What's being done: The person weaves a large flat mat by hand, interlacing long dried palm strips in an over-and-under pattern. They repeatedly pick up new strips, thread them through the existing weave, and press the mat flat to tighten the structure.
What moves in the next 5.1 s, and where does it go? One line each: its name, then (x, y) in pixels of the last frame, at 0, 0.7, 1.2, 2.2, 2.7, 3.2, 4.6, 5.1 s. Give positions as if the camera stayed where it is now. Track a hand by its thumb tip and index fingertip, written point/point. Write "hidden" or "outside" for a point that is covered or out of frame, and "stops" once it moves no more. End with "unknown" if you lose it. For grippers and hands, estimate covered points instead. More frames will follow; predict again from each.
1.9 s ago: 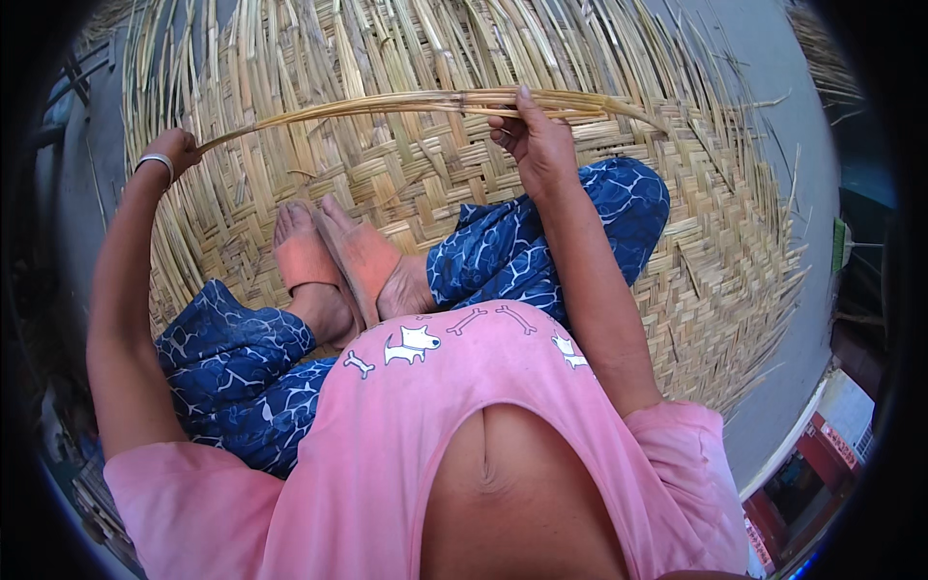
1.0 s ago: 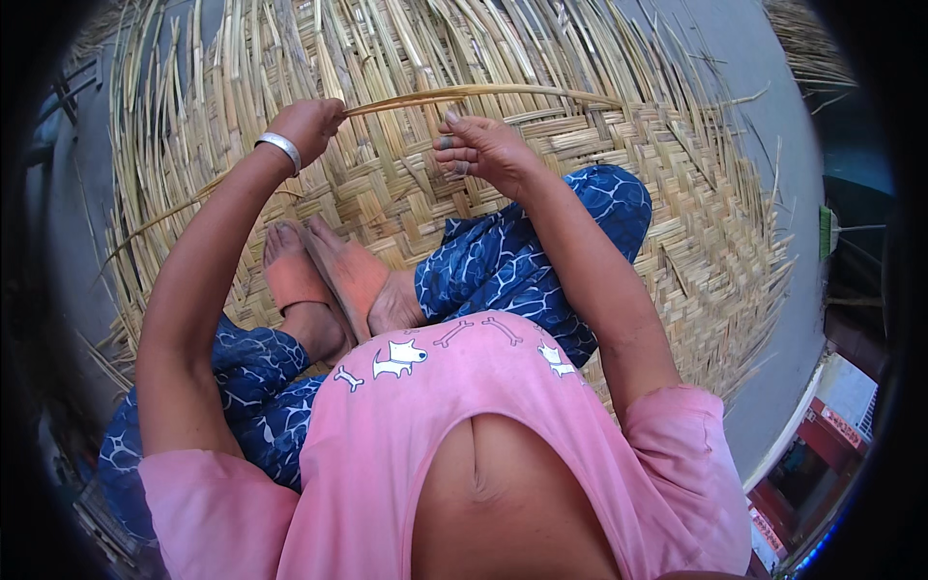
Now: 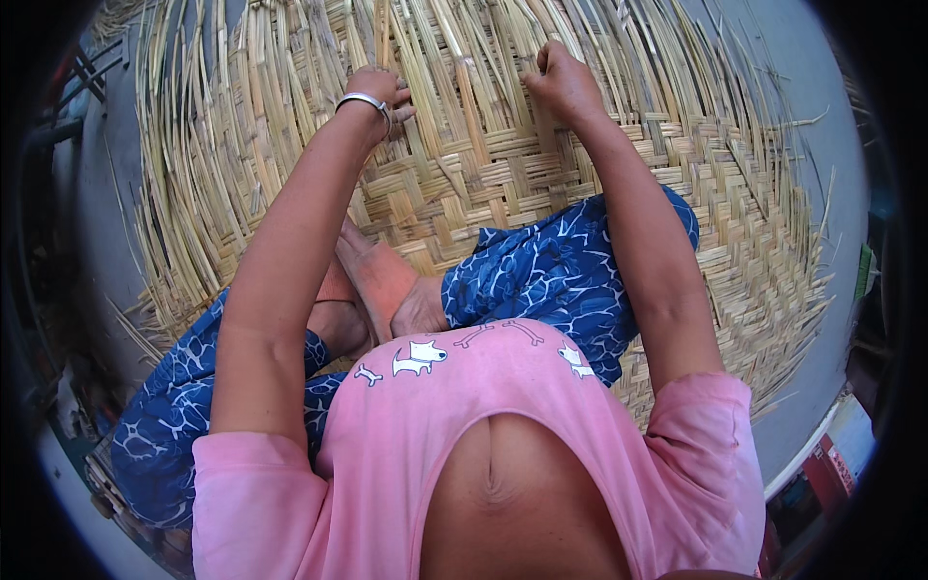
long dried palm strip: (383, 51) (392, 104) (390, 115) (397, 126) stops
left hand: (395, 75)/(394, 74) (416, 71)/(422, 81) (398, 78)/(417, 80) (399, 94)/(414, 89) (402, 94)/(413, 90) stops
right hand: (526, 76)/(544, 64) (515, 71)/(512, 55) (500, 54)/(504, 56) (499, 87)/(516, 83) (491, 90)/(500, 81) (516, 45)/(521, 25) (519, 61)/(534, 21) (483, 51)/(508, 64)

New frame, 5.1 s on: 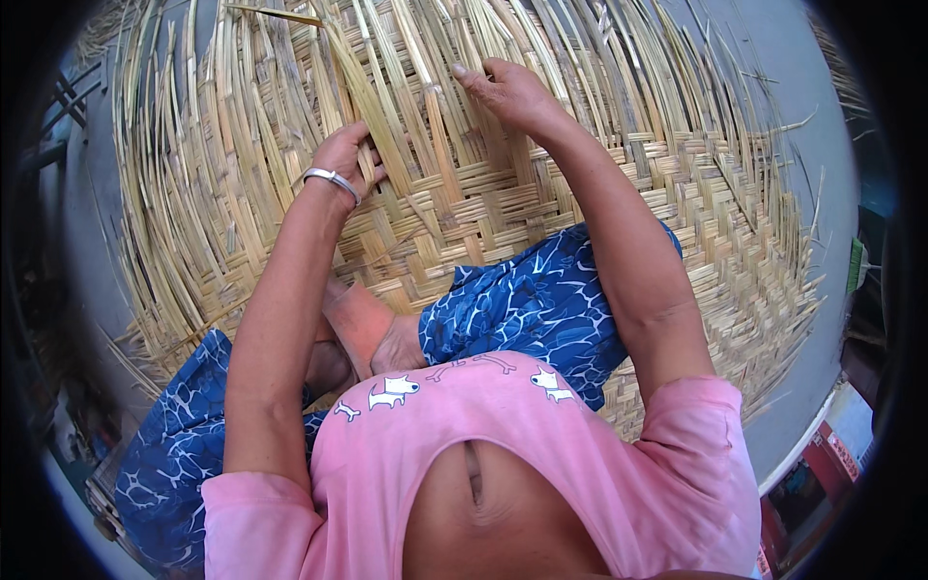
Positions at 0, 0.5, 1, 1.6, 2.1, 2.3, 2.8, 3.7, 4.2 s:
long dried palm strip: (365, 159) (362, 159) (352, 158) (391, 115) (398, 84) (407, 74) (421, 115) (430, 91) (416, 109)
left hand: (372, 117)/(389, 117) (367, 116)/(387, 115) (336, 125)/(362, 122) (415, 129)/(429, 131) (404, 118)/(420, 122) (409, 121)/(424, 127) (433, 148)/(440, 152) (422, 122)/(430, 131) (396, 120)/(392, 125)
right hand: (454, 75)/(483, 85) (451, 107)/(456, 92) (458, 97)/(457, 80) (462, 57)/(440, 71) (449, 64)/(423, 82) (446, 65)/(420, 83) (436, 83)/(444, 76) (513, 22)/(497, 24) (586, 46)/(574, 46)

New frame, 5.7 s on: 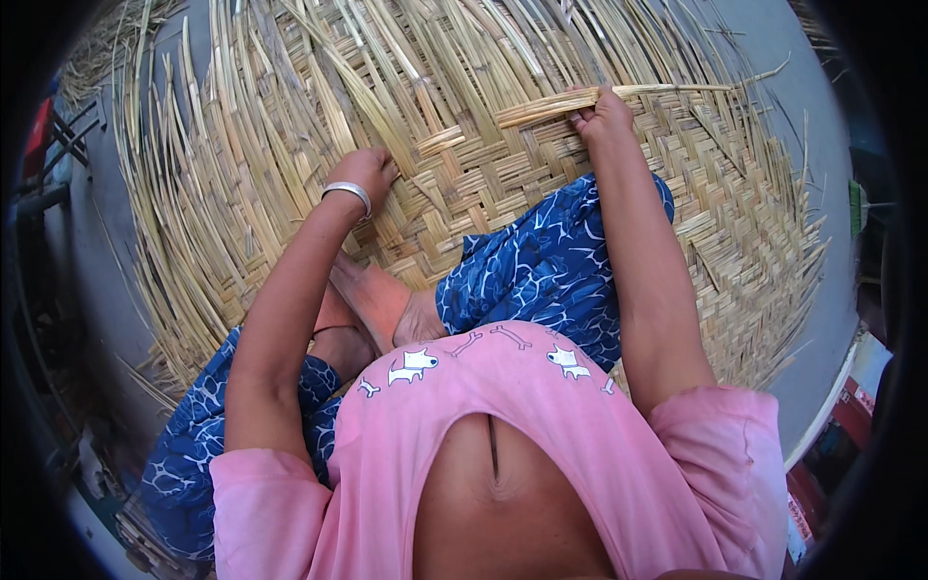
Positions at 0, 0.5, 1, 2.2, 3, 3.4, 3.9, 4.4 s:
long dried palm strip: (438, 142) (448, 138) (449, 139) (510, 76) (510, 79) (511, 75) (525, 73) (541, 84)
left hand: (392, 170)/(384, 167) (440, 175)/(432, 135) (435, 177)/(433, 147) (516, 97)/(505, 93) (517, 99)/(506, 97) (519, 100)/(507, 97) (526, 100)/(516, 92) (538, 104)/(525, 101)
right hand: (605, 84)/(586, 86) (583, 72)/(573, 74) (588, 79)/(576, 81) (546, 19)/(539, 12) (505, 20)/(523, 16) (514, 1)/outside (496, 25)/(508, 32) (564, 11)/(569, 13)

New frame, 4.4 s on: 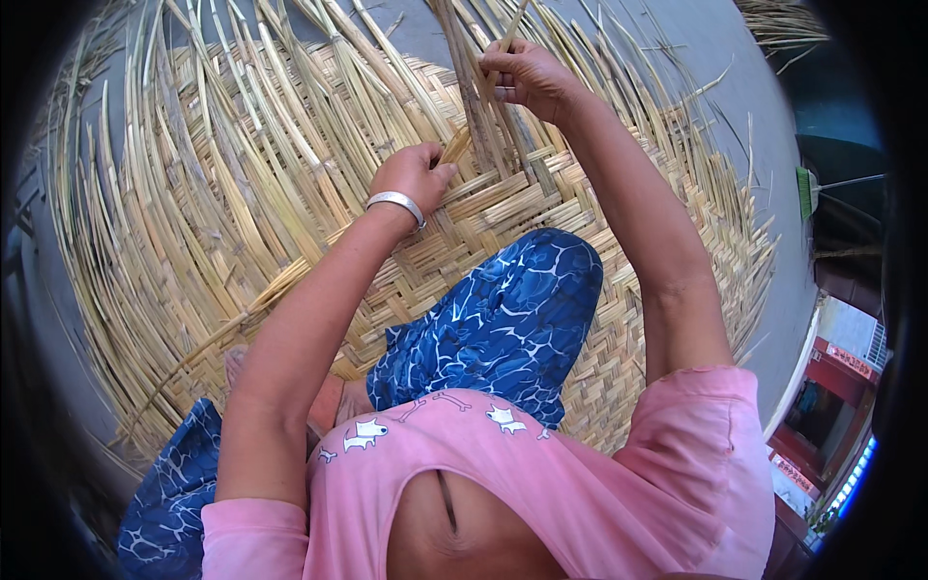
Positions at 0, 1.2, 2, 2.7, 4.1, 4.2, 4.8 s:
long dried palm strip: (455, 146) (517, 130) (516, 142) (542, 121) (522, 124) (523, 123) (512, 141)
left hand: (453, 169)/(439, 163) (492, 147)/(488, 132) (472, 122)/(446, 99) (548, 133)/(522, 129) (531, 131)/(524, 123) (531, 130)/(524, 123) (511, 158)/(502, 126)
right hand: (480, 57)/(486, 57) (539, 113)/(538, 122) (542, 123)/(544, 139) (597, 86)/(573, 101) (554, 81)/(550, 75) (559, 86)/(556, 80) (570, 112)/(573, 102)

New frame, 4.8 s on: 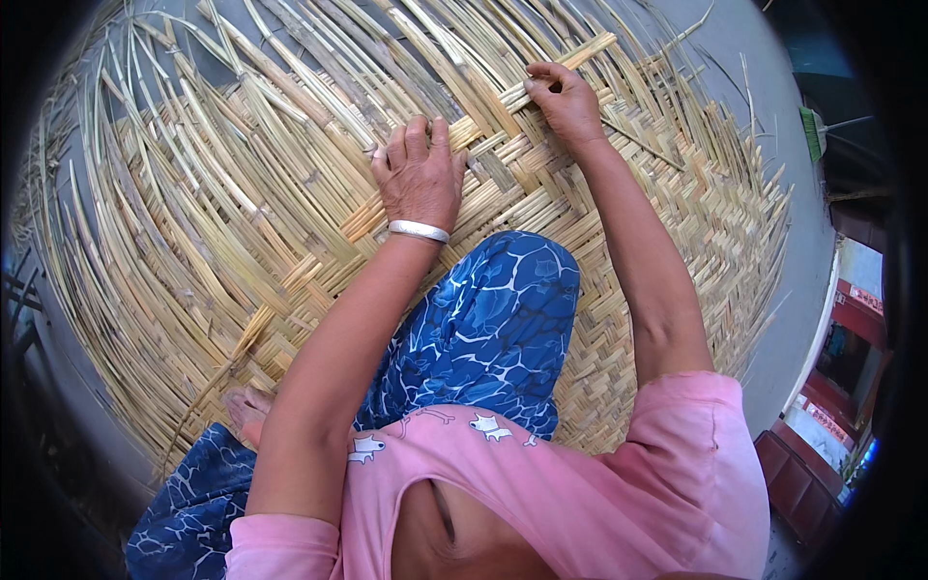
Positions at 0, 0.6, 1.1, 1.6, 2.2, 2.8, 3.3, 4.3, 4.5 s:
long dried palm strip: (461, 133) (461, 126) (457, 125) (445, 99) (451, 108) (446, 107) (445, 105) (467, 133) (464, 135)
left hand: (461, 155)/(442, 121) (394, 88)/(342, 90) (414, 94)/(396, 105) (443, 110)/(422, 114) (444, 129)/(422, 111) (442, 127)/(412, 113) (439, 124)/(411, 113) (452, 142)/(423, 132) (431, 131)/(391, 114)
right hand: (525, 86)/(529, 73) (526, 64)/(523, 53) (532, 67)/(529, 58) (500, 28)/(499, 16) (510, 48)/(512, 44) (493, 41)/(492, 34) (500, 50)/(506, 47) (529, 88)/(536, 91) (521, 91)/(528, 93)

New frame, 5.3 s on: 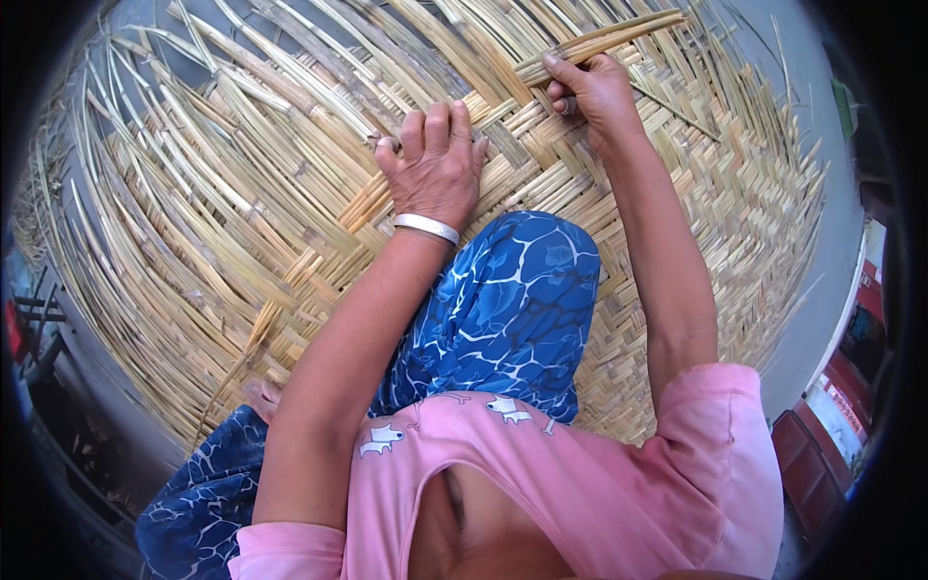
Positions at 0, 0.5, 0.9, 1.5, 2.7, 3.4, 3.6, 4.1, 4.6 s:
long dried palm strip: (477, 109) (464, 110) (459, 120) (371, 187) stops
left hand: (482, 147)/(463, 106) (455, 202)/(429, 152) (442, 214)/(417, 168) (408, 288)/(409, 250) (214, 381)/(209, 356) (203, 456)/(217, 432) (207, 467)/(220, 441) (218, 462)/(232, 442) (229, 458)/(243, 444)
right hand: (544, 59)/(554, 67) (554, 54)/(560, 61) (515, 127)/(501, 100) (619, 239)/(630, 213) (582, 324)/(609, 316) (603, 302)/(610, 286) (603, 289)/(602, 268) (468, 552)/(488, 515) (402, 489)/(414, 459)

